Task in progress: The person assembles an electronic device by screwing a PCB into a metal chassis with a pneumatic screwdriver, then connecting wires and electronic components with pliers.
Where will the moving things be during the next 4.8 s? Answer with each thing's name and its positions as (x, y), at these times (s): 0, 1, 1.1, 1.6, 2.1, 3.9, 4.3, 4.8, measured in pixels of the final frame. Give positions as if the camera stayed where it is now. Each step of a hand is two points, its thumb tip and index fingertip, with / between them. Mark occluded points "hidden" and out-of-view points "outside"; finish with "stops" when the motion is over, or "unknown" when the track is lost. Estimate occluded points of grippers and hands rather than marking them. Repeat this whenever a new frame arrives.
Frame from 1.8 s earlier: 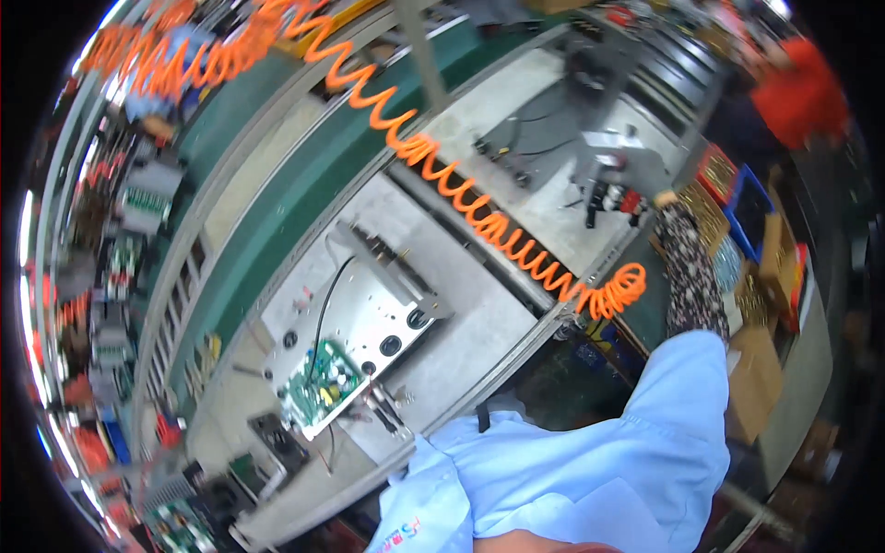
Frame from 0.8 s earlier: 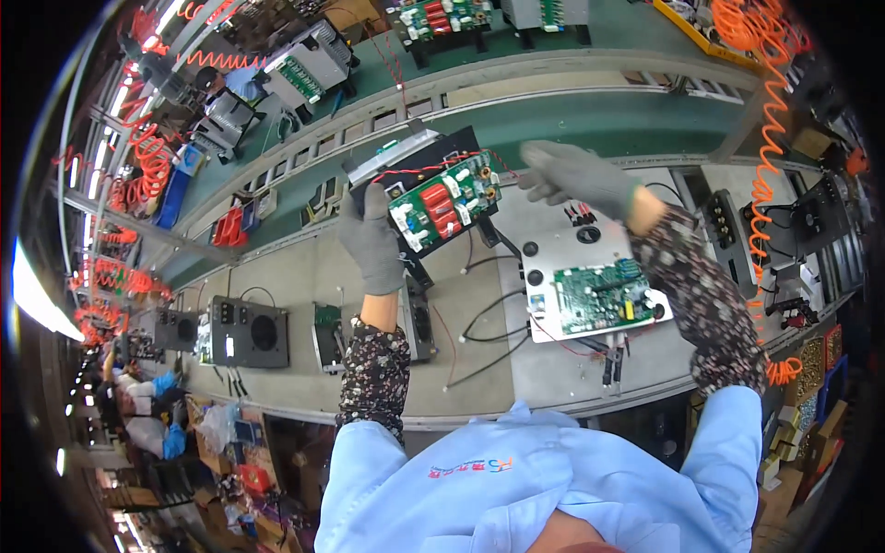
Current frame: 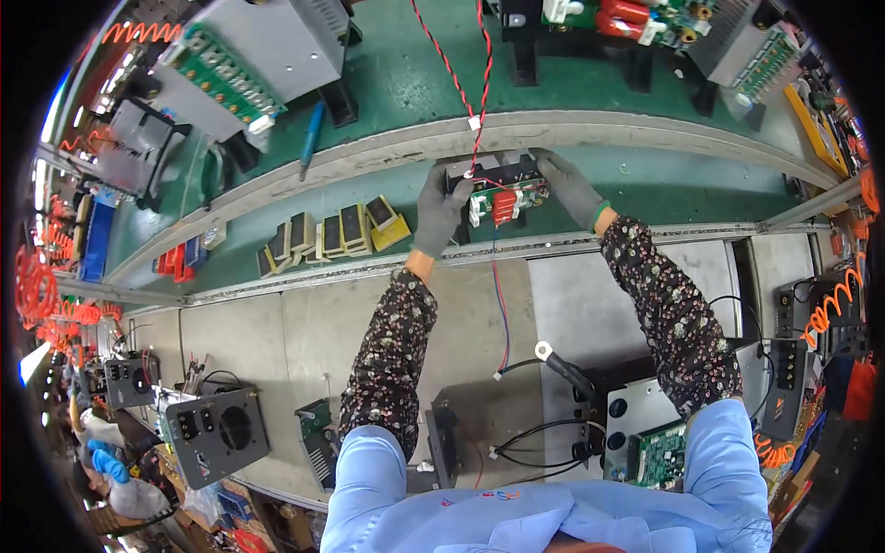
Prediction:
circuit board module with heatsink and red capacitors: (495, 191) (646, 185) stops
light grey pallet board: (608, 325) (608, 325) (608, 325) (629, 424) (624, 425) (629, 439) (631, 431) (665, 465)
left hand: (468, 183)/(457, 166) (495, 488)/(486, 469) (510, 497)/(490, 479) (523, 480)/(472, 475) (518, 480)/(467, 476) (603, 445)/(578, 440) (604, 428)/(591, 417) (612, 464)/(600, 452)
right hand: (537, 162)/(525, 159) (777, 433)/(779, 422) (725, 435)/(721, 432) (660, 437)/(672, 428) (651, 434)/(666, 428) (638, 438)/(651, 429) (632, 438)/(644, 430) (747, 355)/(739, 357)

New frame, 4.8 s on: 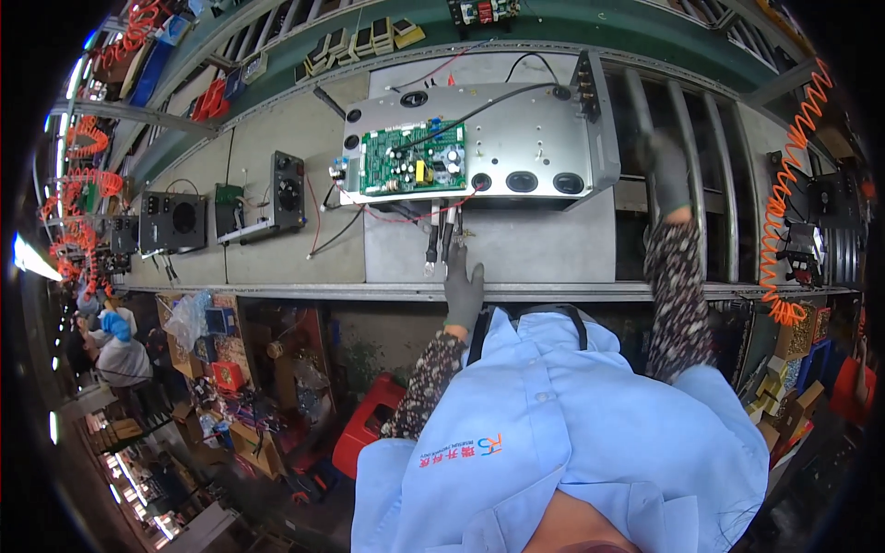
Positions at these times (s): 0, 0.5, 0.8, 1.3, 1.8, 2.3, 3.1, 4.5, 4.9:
metal chassis with green PCB: (473, 144) (473, 144) (474, 145) (476, 153) (475, 157) (485, 165) (450, 148) stops
red and black cable with white plug: (336, 184) (336, 184) (336, 184) (336, 184) (336, 184) (336, 184) (336, 184) (334, 139) (327, 147)
black cable with white plug: (341, 208) (341, 208) (341, 208) (341, 208) (341, 208) (341, 208) (341, 208) (357, 153) (355, 148)
left hand: (478, 263)/(461, 245) (458, 310)/(456, 300) (442, 309)/(442, 302) (446, 302)/(449, 298) (441, 302)/(445, 298) (444, 305)/(445, 301) (436, 271)/(434, 261) (330, 126)/(339, 130) (324, 142)/(333, 136)
right hand: (644, 140)/(634, 145) (545, 87)/(538, 94) (551, 104)/(550, 109) (555, 105)/(541, 108) (547, 105)/(537, 110) (492, 104)/(472, 108) (534, 263)/(533, 259) (608, 239)/(618, 234) (447, 170)/(468, 168)

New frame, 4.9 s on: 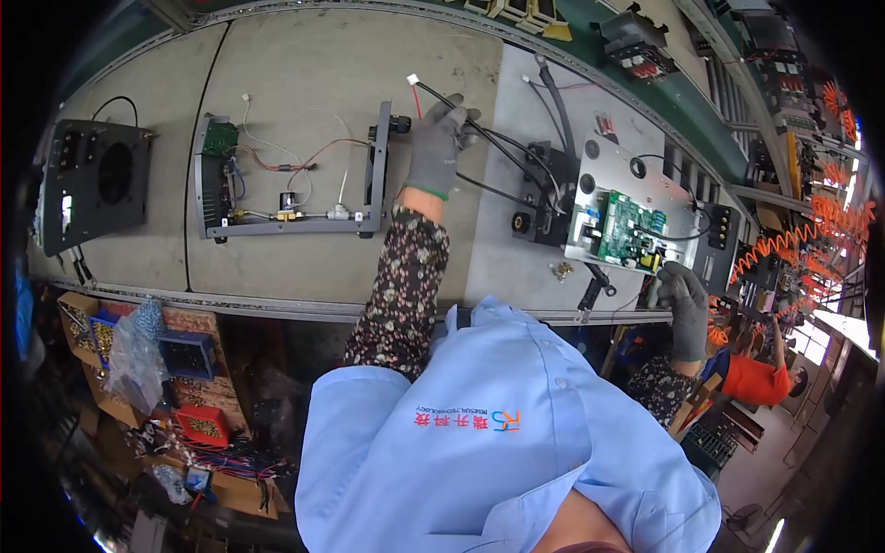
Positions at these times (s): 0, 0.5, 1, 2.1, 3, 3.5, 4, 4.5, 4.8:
red and black cable with white plug: (463, 118) (466, 145) (485, 137) (557, 170) (558, 167) (581, 156) (606, 144) (655, 147) (655, 147)
black cable with white plug: (491, 189) (491, 189) (491, 189) (525, 239) (533, 237) (536, 243) (565, 250) (584, 211) (589, 221)
left hand: (456, 106)/(458, 99) (456, 123)/(424, 102) (450, 100)/(447, 88) (572, 158)/(574, 160) (572, 163)/(580, 162) (561, 152)/(558, 134) (618, 144)/(619, 137) (576, 162)/(571, 145) (578, 199)/(578, 192)
right hand: (678, 276)/(667, 264) (680, 271)/(670, 258) (496, 258)/(492, 231) (508, 280)/(506, 267) (489, 280)/(484, 274) (487, 276)/(483, 266) (510, 261)/(506, 248) (552, 205)/(540, 203) (552, 207)/(561, 197)

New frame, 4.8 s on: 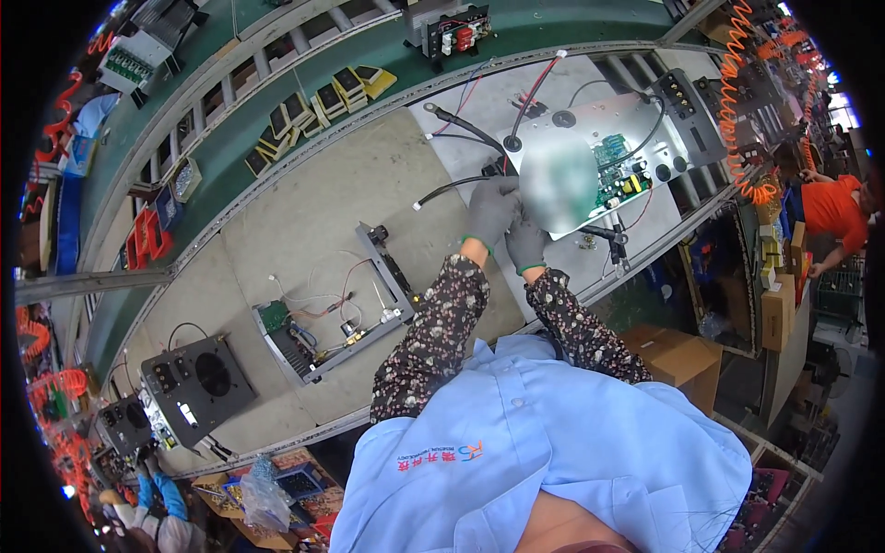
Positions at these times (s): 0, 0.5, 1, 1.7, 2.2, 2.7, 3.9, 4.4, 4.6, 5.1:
black cable with white plug: (520, 210) hidden hidden (552, 134) stops
black cable with white plug: (448, 187) (448, 187) (448, 187) hidden hidden (592, 141) (594, 146) (571, 129) hidden hidden
left hand: (519, 188)/(518, 181) (521, 180)/(520, 171) (470, 192)/(468, 194) (554, 137)/(564, 136) (537, 136)/(541, 133) (469, 137)/(459, 146) (551, 152)/(548, 157) (537, 126)/(549, 131) (515, 113)/(520, 110) (419, 130)/(426, 119)
right hand: (508, 210)/(512, 195) (569, 216)/(559, 204) (590, 179)/(583, 171) (617, 121)/(608, 116) (581, 126)/(568, 111) (623, 150)/(605, 127) (631, 154)/(608, 135) (580, 108)/(570, 110) (580, 126)/(571, 124) (566, 94)/(557, 93)

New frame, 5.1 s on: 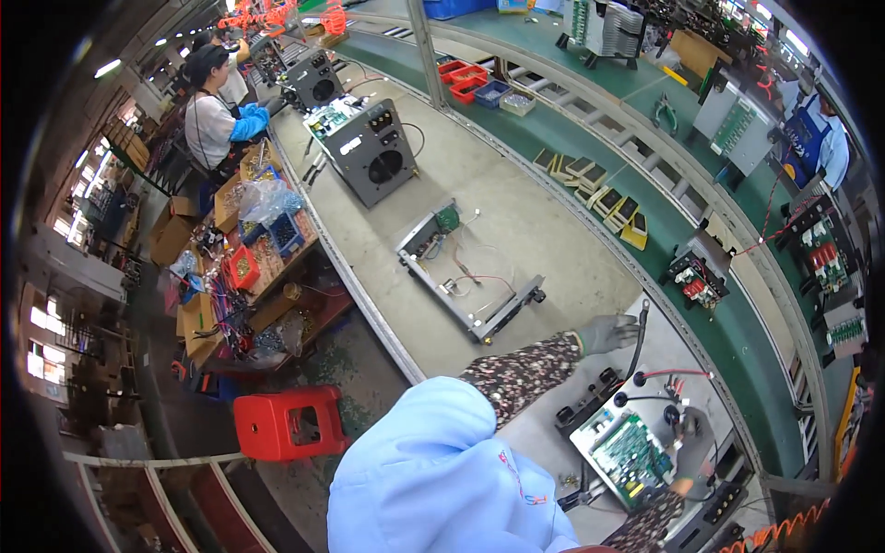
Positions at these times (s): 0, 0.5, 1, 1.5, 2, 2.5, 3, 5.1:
left hand: (625, 318)/(634, 320) (459, 407)/(470, 394) (445, 404)/(449, 401) (440, 446)/(446, 444) (450, 433)/(454, 430) (489, 450)/(483, 433) (491, 429)/(467, 393) (489, 426)/(471, 384)
right hand: (684, 420)/(683, 413) (694, 405)/(695, 400) outside/(644, 545) outside (560, 486)/(580, 484) (554, 495)/(575, 476) (592, 533)/(588, 527) (584, 515)/(593, 519)

